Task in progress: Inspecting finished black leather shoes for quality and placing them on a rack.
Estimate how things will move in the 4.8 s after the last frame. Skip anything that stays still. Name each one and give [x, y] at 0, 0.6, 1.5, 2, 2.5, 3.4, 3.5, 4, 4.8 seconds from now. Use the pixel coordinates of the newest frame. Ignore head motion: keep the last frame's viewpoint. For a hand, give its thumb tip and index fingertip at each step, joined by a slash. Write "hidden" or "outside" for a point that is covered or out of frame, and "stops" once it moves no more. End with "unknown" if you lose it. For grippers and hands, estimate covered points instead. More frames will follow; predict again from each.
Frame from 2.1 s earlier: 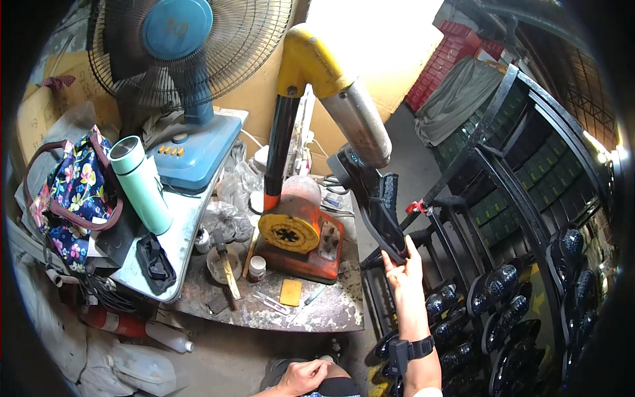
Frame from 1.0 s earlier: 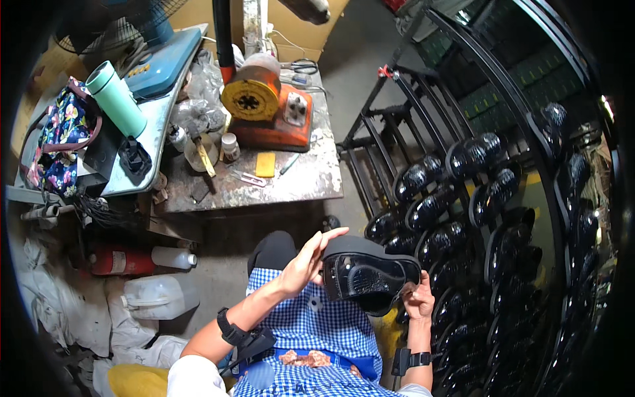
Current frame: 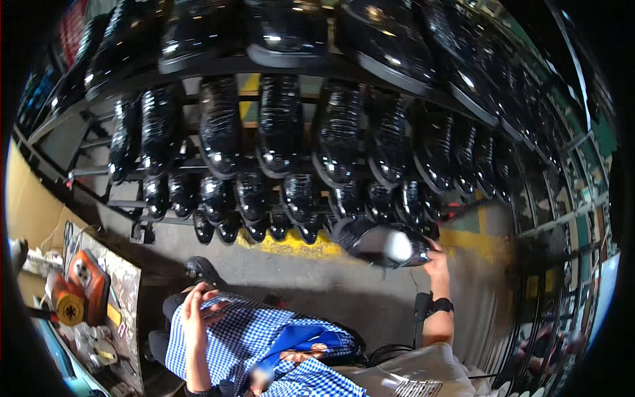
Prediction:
glossy black leather shoe: [383, 244] [459, 221] hidden hidden hidden hidden hidden hidden hidden
glossy black leather shoe: [203, 226] [203, 226] [203, 226] [210, 227] [189, 245] [108, 307] [108, 304] [85, 252] [51, 238]
left hand: [195, 292]/[203, 285] [131, 327]/[133, 320] [168, 332]/[166, 326] [172, 338]/[173, 333] [170, 333]/[171, 327] [119, 312]/[120, 303] [110, 316]/[120, 304] [130, 315]/[126, 308] [151, 327]/[137, 321]
right hand: [428, 252]/[421, 235] [461, 236]/[457, 235] [248, 243]/[252, 232] [218, 216]/[225, 203] [209, 238]/[203, 232] [156, 283]/[138, 246] [154, 278]/[154, 252] [119, 216]/[122, 215] [65, 205]/[71, 207]

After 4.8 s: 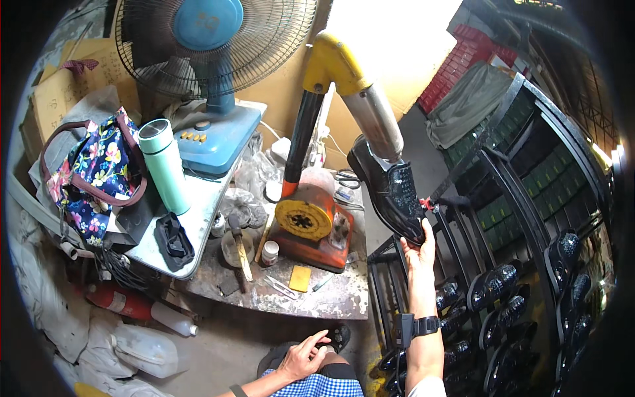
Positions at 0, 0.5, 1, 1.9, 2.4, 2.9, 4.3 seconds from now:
glossy black leather shoe: [389, 194] [390, 214] [381, 231] [374, 287] [381, 385] [392, 379] [400, 324]
glossy black leather shoe: [402, 358] [402, 358] [402, 358] [402, 358] [402, 358] [402, 358] [394, 377]
left hand: [324, 350]/[324, 330] [324, 347]/[324, 330] [327, 348]/[327, 331] [317, 342]/[318, 327] [330, 346]/[351, 338] [367, 365]/[361, 342] [358, 372]/[366, 360]
right hand: [427, 219]/[418, 220] [426, 251]/[417, 249] [431, 259]/[420, 256] [427, 305]/[414, 294] outside/[421, 377] outside/[392, 396] outside

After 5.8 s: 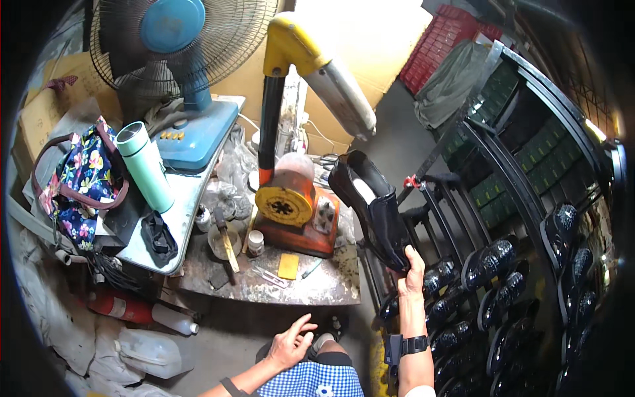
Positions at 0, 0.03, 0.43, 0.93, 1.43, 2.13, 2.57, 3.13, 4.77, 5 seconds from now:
glossy black leather shoe: [371, 210] [370, 208] [363, 179] [357, 178] [373, 223] [371, 371] [394, 366] [403, 328] stops
glossy black leather shoe: hidden hidden hidden hidden hidden hidden hidden [400, 363] [430, 341] [403, 324]
left hand: [309, 335]/[306, 315] [309, 335]/[307, 316] [309, 335]/[306, 317] [308, 334]/[305, 317] [303, 333]/[301, 316] [328, 326]/[357, 331] [364, 350]/[366, 332] [367, 367]/[379, 358] [271, 326]/[280, 320] [303, 358]/[314, 362]
right hand: [409, 247]/[402, 242] [408, 243]/[401, 238] [403, 211]/[394, 209] [397, 208]/[387, 209] [408, 259]/[389, 263] [391, 388]/[395, 359] outside/[395, 382] [388, 342]/[381, 345] [425, 388]/[419, 384] [427, 366]/[421, 360]

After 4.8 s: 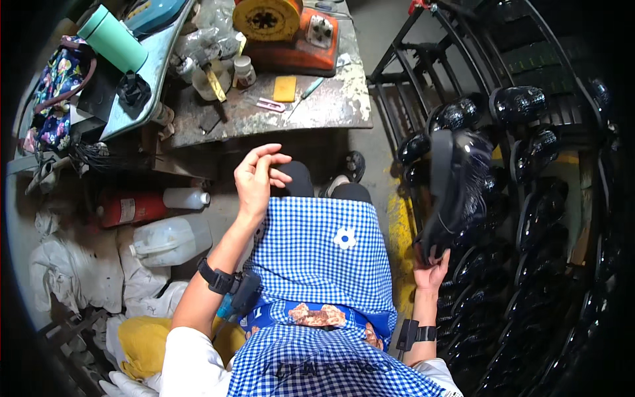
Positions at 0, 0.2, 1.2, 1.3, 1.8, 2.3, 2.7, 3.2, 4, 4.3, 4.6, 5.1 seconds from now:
glossy black leather shoe: [454, 191] [424, 159] [413, 87] [410, 78] [384, 11] outside outside [376, 19] [400, 213] [422, 246] [422, 253] [428, 200]
left hand: [265, 155]/[276, 146] [305, 191]/[318, 196] [315, 168]/[321, 162] [316, 172]/[321, 164] [322, 173]/[327, 167] [319, 171]/[323, 165] [320, 172]/[324, 164] [315, 173]/[318, 167] [344, 167]/[360, 169] [382, 196]/[384, 188] [384, 214]/[385, 180] [383, 213]/[397, 197]
right hand: [447, 253]/[441, 245] [452, 221]/[445, 212] [442, 152]/[440, 142] [442, 140]/[441, 129] [432, 57]/[429, 52] [406, 18]/[404, 15] [407, 18]/[402, 20] [425, 71]/[415, 71] [427, 249]/[438, 214] [423, 277]/[431, 246] [410, 290]/[410, 280] [406, 219]/[395, 226]

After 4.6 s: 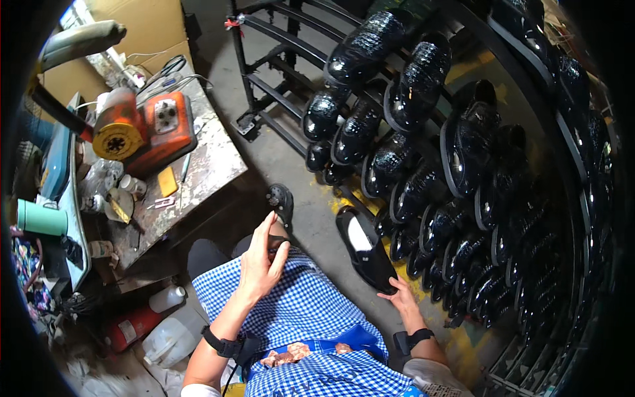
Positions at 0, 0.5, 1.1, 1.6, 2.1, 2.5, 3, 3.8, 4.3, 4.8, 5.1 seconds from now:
glossy black leather shoe: [366, 249] [355, 193] stops
glossy black leather shoe: [385, 220] [385, 220] [386, 226] [361, 258] [233, 227] [195, 163] [172, 77] [168, 64] [204, 102] [240, 230] [281, 260]
left hand: [286, 246]/[270, 216] [287, 245]/[289, 224] [288, 247]/[291, 228] [280, 243]/[279, 222] [177, 214]/[204, 194] [153, 203]/[178, 185] [213, 232]/[209, 216] [212, 231]/[209, 216] [205, 233]/[203, 218] [179, 229]/[200, 211] [244, 237]/[257, 219]
right hand: [389, 281]/[386, 269] [353, 216]/[351, 226] [398, 234]/[393, 240] [405, 289]/[397, 279] [344, 233]/[323, 218] [288, 159]/[279, 146] [232, 70]/[228, 75] [216, 55]/[210, 66] [280, 107]/[266, 115] [351, 224]/[330, 200] [369, 267]/[356, 226]

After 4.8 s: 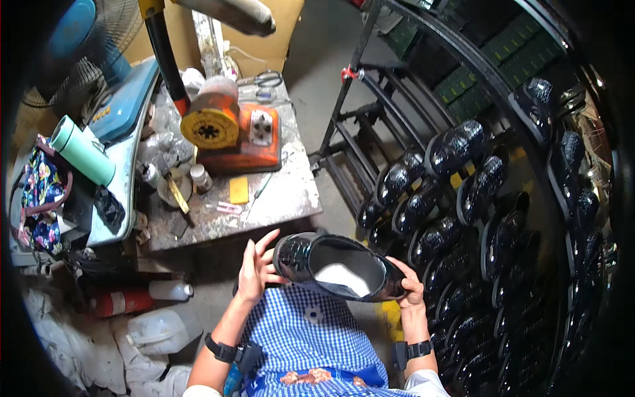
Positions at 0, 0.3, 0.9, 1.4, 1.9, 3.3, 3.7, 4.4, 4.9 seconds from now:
glossy black leather shoe: [339, 268] [364, 299] [409, 314] [402, 277] [402, 277] hidden hidden hidden hidden
glossy black leather shoe: hidden hidden [435, 311] [435, 311] [420, 301] [286, 241] [289, 135] [277, 76] [275, 71]
left hand: [254, 243]/[276, 234] [327, 273]/[335, 260] [352, 290]/[360, 276] [349, 291]/[357, 281] [350, 297]/[359, 284] [237, 223]/[265, 218] [266, 267]/[272, 253] [271, 265]/[277, 254] [271, 264]/[276, 254]
right hand: [404, 283]/[387, 259] [398, 321]/[395, 286] [403, 337]/[400, 333] [407, 304]/[397, 308] [417, 319]/[409, 321] [392, 243]/[381, 226] [376, 157]/[366, 147] [351, 91]/[345, 89] [347, 89]/[340, 89]

